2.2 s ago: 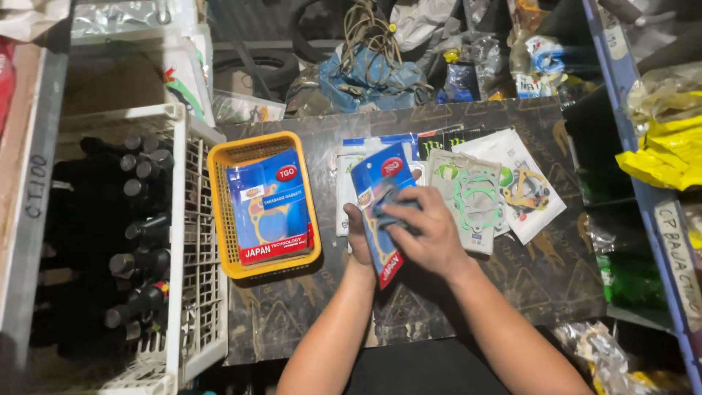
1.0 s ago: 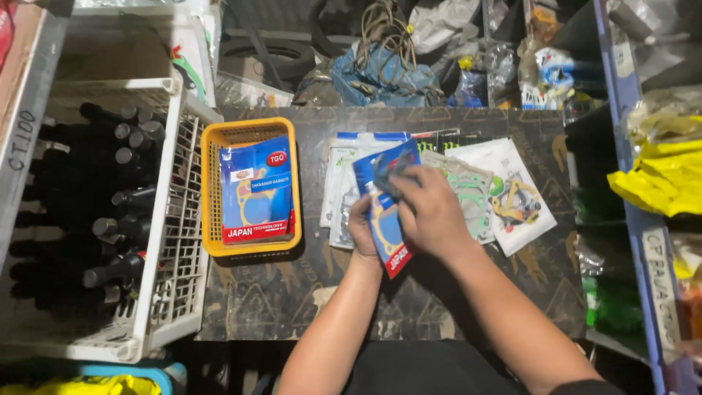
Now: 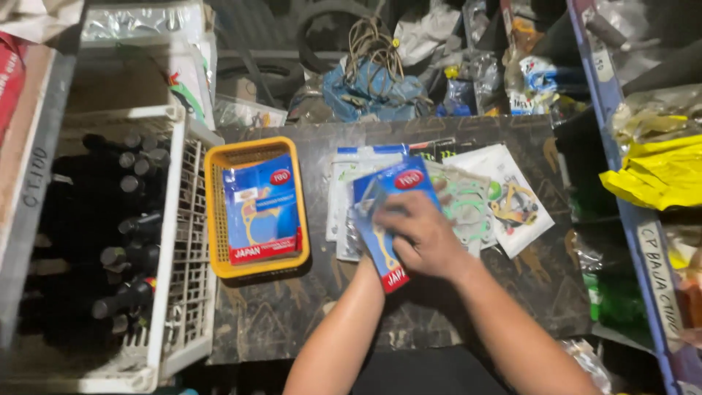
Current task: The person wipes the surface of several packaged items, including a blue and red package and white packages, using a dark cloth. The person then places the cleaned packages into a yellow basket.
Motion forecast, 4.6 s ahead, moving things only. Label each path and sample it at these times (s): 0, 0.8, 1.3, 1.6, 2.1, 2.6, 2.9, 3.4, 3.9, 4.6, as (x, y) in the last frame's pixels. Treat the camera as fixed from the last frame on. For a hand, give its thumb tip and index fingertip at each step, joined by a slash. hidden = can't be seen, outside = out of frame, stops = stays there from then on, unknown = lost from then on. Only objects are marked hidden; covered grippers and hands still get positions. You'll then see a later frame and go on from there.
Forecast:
blue and red gasket package: (397, 222) (393, 218) (385, 199) (388, 188) (386, 190) (369, 200) (367, 197) (388, 198) (353, 196) (358, 190)
dark blue-grey cloth: (378, 208) (391, 175) (395, 184) (397, 194) (393, 217) (380, 195) (378, 200) (399, 241) (359, 231) (383, 230)
left hand: (353, 200)/(394, 178) (367, 203)/(384, 192) (348, 191)/(380, 171) (347, 188)/(383, 171) (341, 189)/(380, 173) (335, 191)/(368, 179) (331, 198)/(361, 180) (340, 209)/(383, 190) (299, 210)/(352, 182) (361, 227)/(372, 198)
right hand: (397, 232)/(378, 225) (402, 199)/(385, 178) (399, 213)/(404, 165) (410, 217)/(396, 195) (408, 242)/(390, 221) (391, 221)/(375, 194) (391, 229)/(374, 203) (409, 261)/(392, 250) (370, 254)/(351, 229) (398, 249)/(378, 226)

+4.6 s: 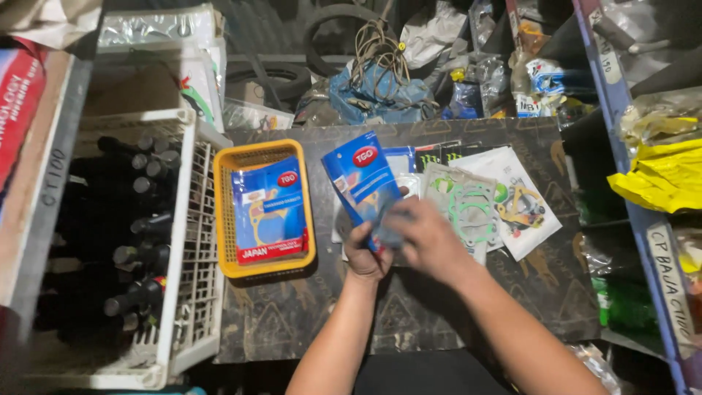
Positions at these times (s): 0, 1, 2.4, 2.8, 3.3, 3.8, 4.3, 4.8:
blue and red gasket package: (364, 189) (379, 211) (392, 225) (392, 232) (403, 230) (394, 223) (376, 219) (408, 211)
dark blue-grey cloth: (389, 226) (389, 208) (389, 227) (383, 209) (394, 227) (394, 210) (366, 203) (455, 198)
left hand: (368, 224)/(378, 196) (336, 213)/(373, 195) (339, 207)/(380, 198) (357, 212)/(389, 204) (366, 213)/(394, 200) (343, 210)/(381, 189) (325, 199)/(357, 192) (380, 189)/(400, 187)
right hand: (405, 245)/(384, 222) (393, 222)/(382, 207) (398, 245)/(383, 236) (381, 221)/(376, 206) (401, 249)/(386, 226) (386, 238)/(386, 201) (363, 220)/(359, 193) (444, 204)/(462, 166)

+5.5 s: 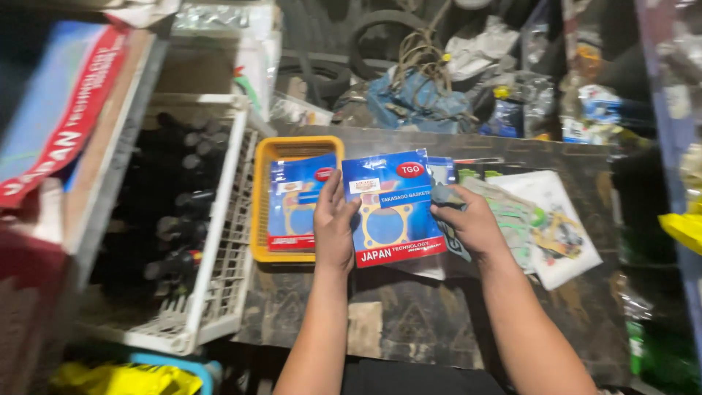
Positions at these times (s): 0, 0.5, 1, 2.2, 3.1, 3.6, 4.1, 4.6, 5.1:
blue and red gasket package: (394, 207) (300, 193) (312, 195) stops
dark blue-grey cloth: (450, 214) (324, 181) (403, 199) (489, 225) (448, 197) (448, 204) (433, 231) (438, 230) (429, 250)
white package with green logo: (402, 217) (402, 217) (402, 217) (471, 226) (448, 225) (446, 221) (438, 221) (436, 223) (433, 214)
left hand: (358, 200)/(338, 171) (269, 183)/(251, 162) (370, 208)/(359, 178) (448, 210)/(475, 207) (417, 201)/(454, 193) (403, 200)/(443, 195) (399, 195)/(442, 187) (389, 198)/(431, 197) (387, 202)/(432, 188)
right hand: (428, 213)/(431, 193) (316, 198)/(325, 179) (393, 211)/(404, 193) (486, 230)/(491, 198) (433, 221)/(450, 198) (438, 221)/(449, 185) (422, 249)/(428, 201) (431, 237)/(432, 217) (426, 266)/(423, 245)

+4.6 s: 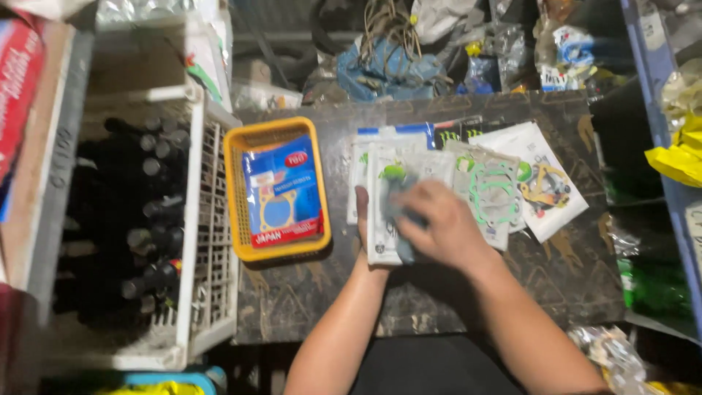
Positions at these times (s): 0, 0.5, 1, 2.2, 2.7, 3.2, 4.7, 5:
dark blue-grey cloth: (401, 215) (395, 237) (402, 220) (418, 226) (407, 195) (379, 192) (406, 193) (435, 199)
white package with green logo: (407, 205) (402, 198) (390, 209) (425, 199) (397, 195) (392, 193) (395, 190) (413, 176)
left hand: (355, 187)/(397, 181) (352, 192)/(397, 171) (338, 197)/(382, 179) (388, 196)/(440, 171) (349, 181)/(394, 167) (353, 182)/(387, 169) (354, 178)/(395, 161) (371, 169)/(410, 148)
right hand: (396, 223)/(395, 203) (394, 254)/(388, 233) (402, 232)/(396, 213) (433, 252)/(413, 228) (424, 209)/(404, 202) (387, 233)/(371, 172) (412, 214)/(404, 201) (441, 215)/(429, 203)

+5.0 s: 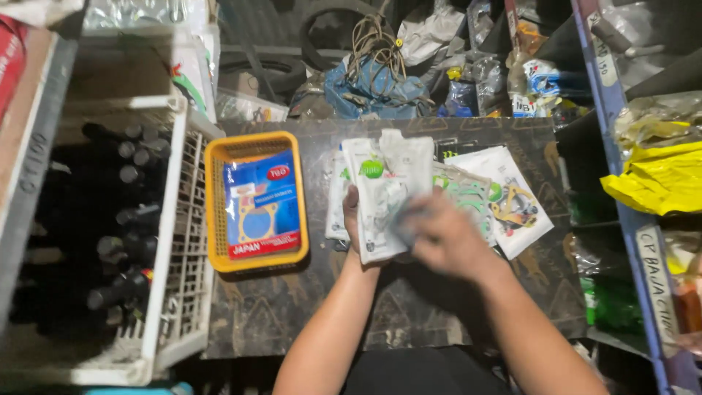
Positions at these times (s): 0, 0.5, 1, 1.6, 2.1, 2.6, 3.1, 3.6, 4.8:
dark blue-grey cloth: (408, 223) (398, 222) (387, 195) (425, 212) (429, 250) (397, 223) (412, 216) (433, 234) (411, 223)
white package with green logo: (388, 197) (412, 198) (371, 203) (409, 220) (415, 217) (399, 214) (391, 205) (434, 202) (415, 213)
left hand: (347, 189)/(386, 169) (369, 178)/(417, 161) (336, 190)/(376, 177) (378, 211)/(408, 196) (371, 204)/(416, 181) (361, 203)/(392, 190) (352, 193)/(389, 174) (393, 187)/(432, 168) (376, 205)/(406, 196)
right hand: (414, 238)/(402, 227) (407, 243)/(391, 225) (389, 210)/(386, 193) (424, 223)/(423, 211) (432, 266)/(429, 261) (396, 232)/(392, 227) (417, 226)/(414, 223) (442, 247)/(437, 243) (416, 233)/(408, 223)

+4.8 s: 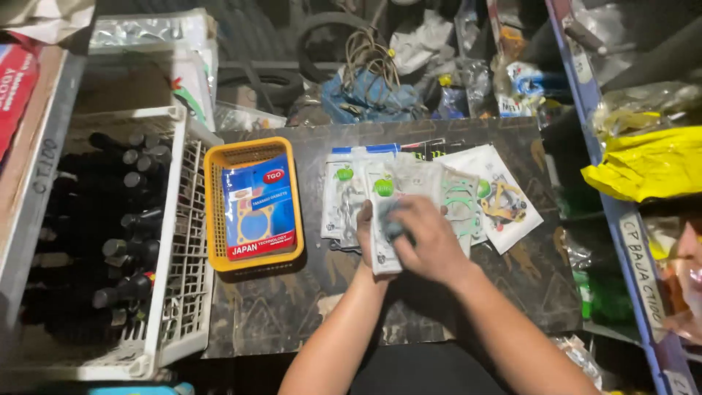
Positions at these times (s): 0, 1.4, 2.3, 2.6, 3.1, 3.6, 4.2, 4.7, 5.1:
dark blue-grey cloth: (393, 222) (427, 192) (385, 194) (344, 179) (333, 218) (391, 199) (351, 211) (365, 214) (397, 229)
white package with green logo: (403, 214) (376, 192) (373, 199) (357, 198) (354, 196) (385, 203) (363, 197) (365, 189) (396, 196)
left hand: (364, 207)/(393, 197) (333, 177)/(372, 168) (341, 192)/(378, 182) (313, 183)/(355, 172) (311, 181)/(363, 154) (347, 189)/(384, 176) (322, 182)/(373, 155) (332, 171)/(393, 156) (358, 182)/(419, 163)
right hand: (398, 232)/(390, 222) (414, 198)/(425, 179) (373, 209)/(375, 190) (330, 196)/(336, 178) (339, 231)/(338, 228) (397, 200)/(391, 189) (357, 225)/(348, 208) (366, 228)/(360, 214) (398, 243)/(394, 232)

